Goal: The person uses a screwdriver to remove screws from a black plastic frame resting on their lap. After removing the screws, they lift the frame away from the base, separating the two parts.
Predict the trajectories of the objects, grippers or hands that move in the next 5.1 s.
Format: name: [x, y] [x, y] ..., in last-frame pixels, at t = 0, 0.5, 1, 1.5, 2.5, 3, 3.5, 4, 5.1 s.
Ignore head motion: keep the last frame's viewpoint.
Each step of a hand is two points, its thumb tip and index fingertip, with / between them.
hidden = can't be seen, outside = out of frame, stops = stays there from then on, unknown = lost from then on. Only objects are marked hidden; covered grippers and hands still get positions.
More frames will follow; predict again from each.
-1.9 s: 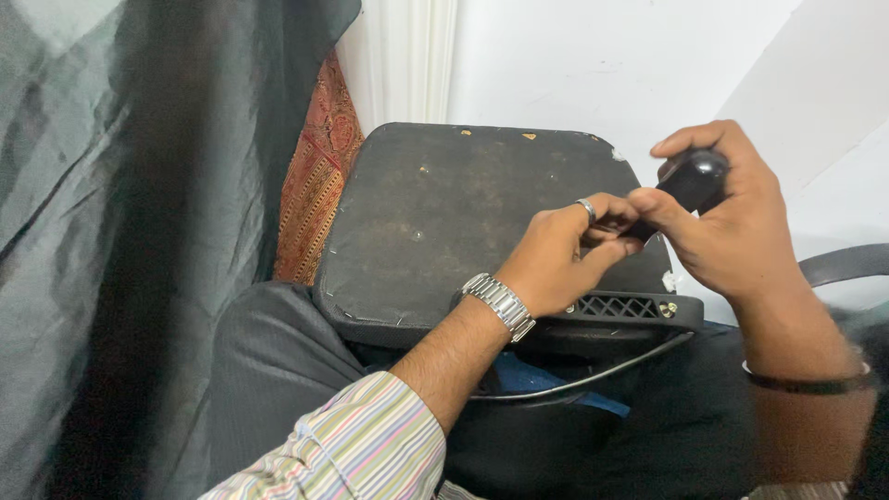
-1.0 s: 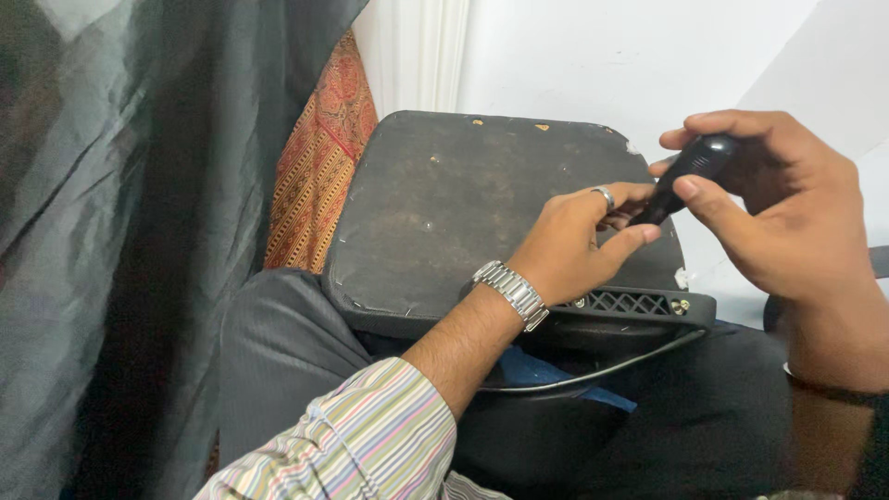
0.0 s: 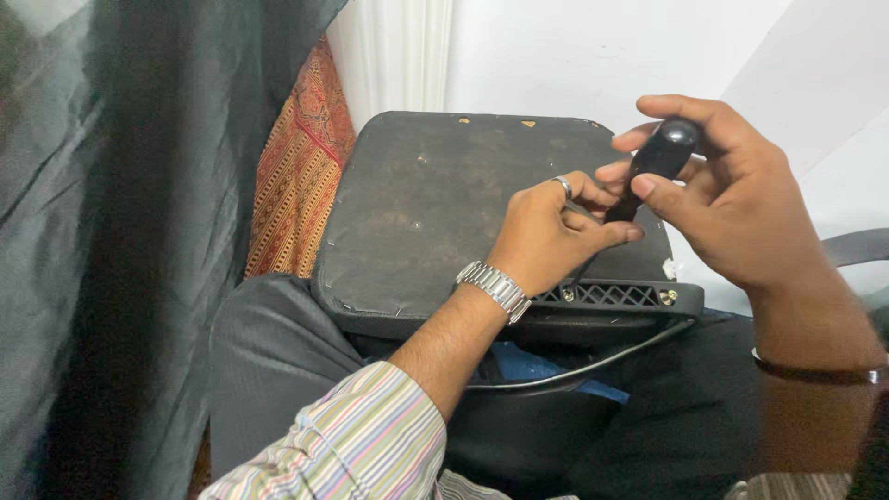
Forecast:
black-handled screwdriver: [629, 201] [622, 208] [613, 203] [601, 206] [601, 192] [617, 191] [598, 191] [600, 198] [598, 201]
left hand: [630, 236]/[609, 208] [588, 275]/[588, 270] [587, 272]/[588, 270] [582, 275]/[587, 276] [612, 211]/[603, 199] [620, 225]/[609, 203] [593, 227]/[597, 210] [600, 220]/[600, 203] [590, 223]/[597, 192]
right hand: [645, 180]/[644, 107] [645, 182]/[636, 115] [621, 172]/[645, 94] [593, 185]/[624, 103] [612, 178]/[646, 106] [605, 186]/[618, 109] [585, 196]/[595, 122] [600, 190]/[601, 114] [598, 181]/[642, 112]

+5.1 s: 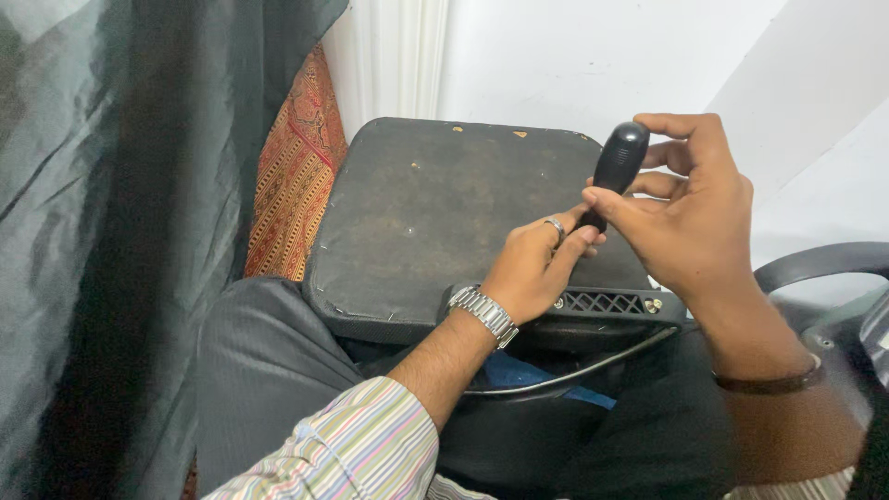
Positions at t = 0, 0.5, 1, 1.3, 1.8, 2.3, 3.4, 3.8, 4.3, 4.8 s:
black-handled screwdriver: [599, 208] [604, 218] [602, 217] [597, 220] [835, 178] [826, 238] [800, 251] [777, 248] stops
left hand: [589, 230]/[597, 199] [590, 240]/[596, 242] [581, 276]/[585, 265] [574, 282]/[579, 274] [545, 326]/[528, 280] [651, 339]/[648, 311] [653, 319]/[648, 311] stops
right hand: [599, 190]/[643, 124] [588, 184]/[652, 141] [607, 202]/[629, 109] [590, 202]/[633, 123] outside/[859, 147] [862, 182]/[876, 165] [827, 215]/outside [800, 217]/outside [783, 214]/outside [806, 207]/outside

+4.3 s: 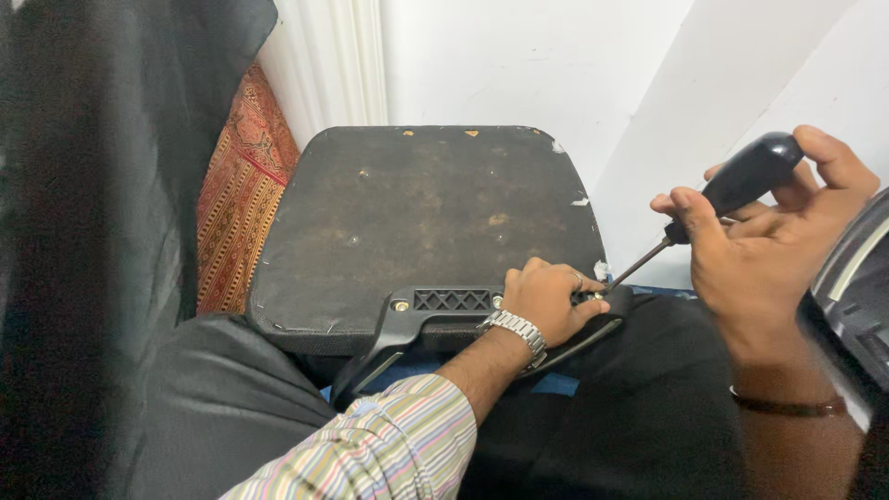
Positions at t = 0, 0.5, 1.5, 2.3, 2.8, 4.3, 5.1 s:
black-handled screwdriver: [686, 226] [690, 226] [643, 224] [649, 223] [658, 204] [664, 221] [662, 234]
left hand: [603, 307]/[599, 291] [603, 301]/[602, 294] [609, 303]/[594, 296] [610, 306]/[593, 289] [674, 234]/[657, 225] [607, 291]/[614, 282] [602, 305]/[616, 291]
right hand: [696, 187]/[796, 143] [714, 178]/[796, 139] [631, 189]/[687, 131] [649, 201]/[705, 132] [673, 180]/[730, 108] [678, 193]/[713, 122] [653, 200]/[721, 129]

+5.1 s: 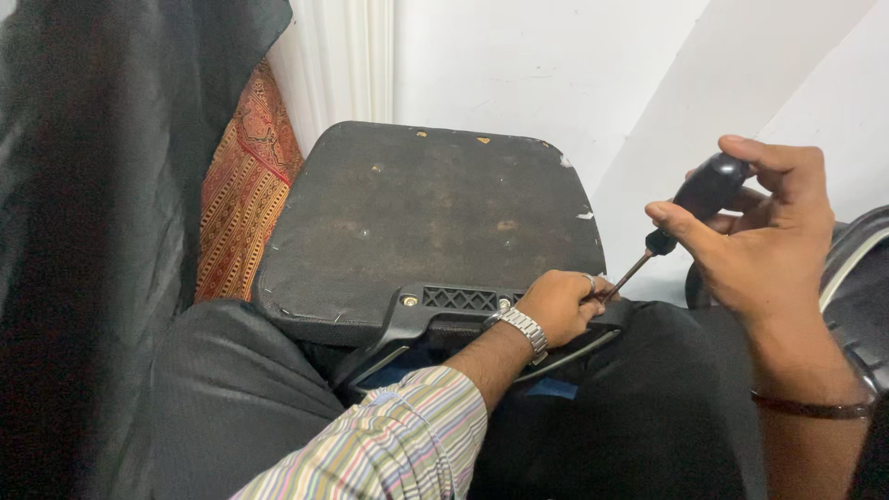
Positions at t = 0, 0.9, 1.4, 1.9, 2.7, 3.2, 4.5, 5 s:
black-handled screwdriver: [664, 239] [675, 249] [682, 238] [705, 235] [692, 242] [683, 236] [673, 214] [677, 202]
left hand: [601, 307]/[615, 294] [611, 305]/[622, 292] [608, 306]/[621, 293] [609, 304]/[624, 280] [671, 280]/[663, 244] [562, 314]/[543, 276] [666, 251]/[640, 208] [686, 225]/[678, 215]
right hand: [661, 204]/[727, 142] [703, 235]/[716, 158] [698, 209]/[761, 144] [730, 211]/[785, 140] [707, 244]/[722, 196] [688, 225]/[735, 204] [687, 160]/[715, 136] [690, 187]/[711, 131]

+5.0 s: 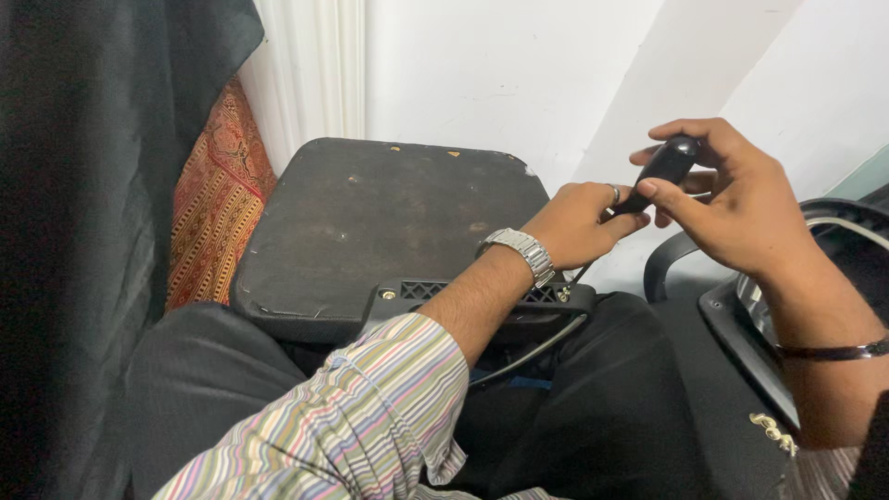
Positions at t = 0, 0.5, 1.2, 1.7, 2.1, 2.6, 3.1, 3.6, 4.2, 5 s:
black-handled screwdriver: [635, 203] [640, 216] [631, 216] [633, 212] [651, 216] [634, 222] [632, 221] [628, 209] [638, 221] [647, 216]
left hand: [645, 224]/[638, 216] [632, 250]/[626, 225] [565, 301]/[569, 287] [637, 237]/[630, 218] [652, 237]/[640, 213] [600, 269]/[597, 264] [599, 269]/[593, 266] [650, 233]/[628, 226] [641, 252]/[627, 218] [651, 239]/[643, 211]
right hand: [643, 188]/[659, 137] [681, 196]/[676, 131] [658, 195]/[671, 131] [645, 183]/[672, 130] [663, 186]/[707, 143] [646, 179]/[701, 133] [637, 193]/[688, 135] [642, 188]/[672, 139] [636, 195]/[681, 166] [655, 179]/[692, 161]

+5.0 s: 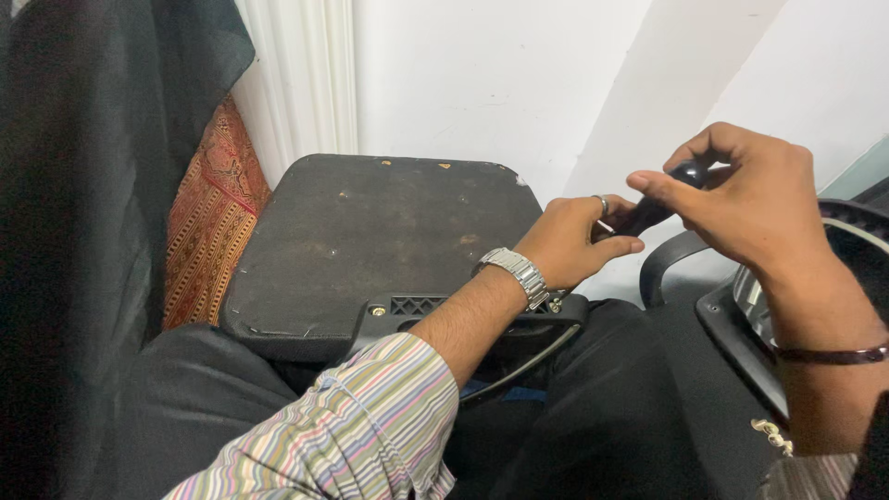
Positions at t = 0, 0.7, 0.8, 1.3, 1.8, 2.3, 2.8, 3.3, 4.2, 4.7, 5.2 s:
black-handled screwdriver: [635, 221] [621, 213] [627, 217] [621, 216] [618, 224] [620, 225] [614, 224] [615, 213] [629, 216] [622, 230] [628, 239]
left hand: [639, 244]/[631, 216] [630, 238]/[623, 219] [632, 241]/[628, 221] [620, 235]/[615, 221] [600, 261]/[600, 250] [592, 271]/[597, 267] [615, 264]/[598, 237] [624, 237]/[609, 214] [629, 240]/[624, 209] [616, 258]/[604, 238] [582, 306]/[582, 302]
right hand: [640, 184]/[676, 166] [640, 174]/[661, 143] [638, 181]/[657, 150] [631, 193]/[669, 158] [603, 190]/[629, 161] [618, 180]/[638, 138] [609, 178]/[668, 148] [611, 186]/[640, 147] [627, 188]/[641, 147] [621, 182]/[672, 146] [643, 196]/[658, 155]

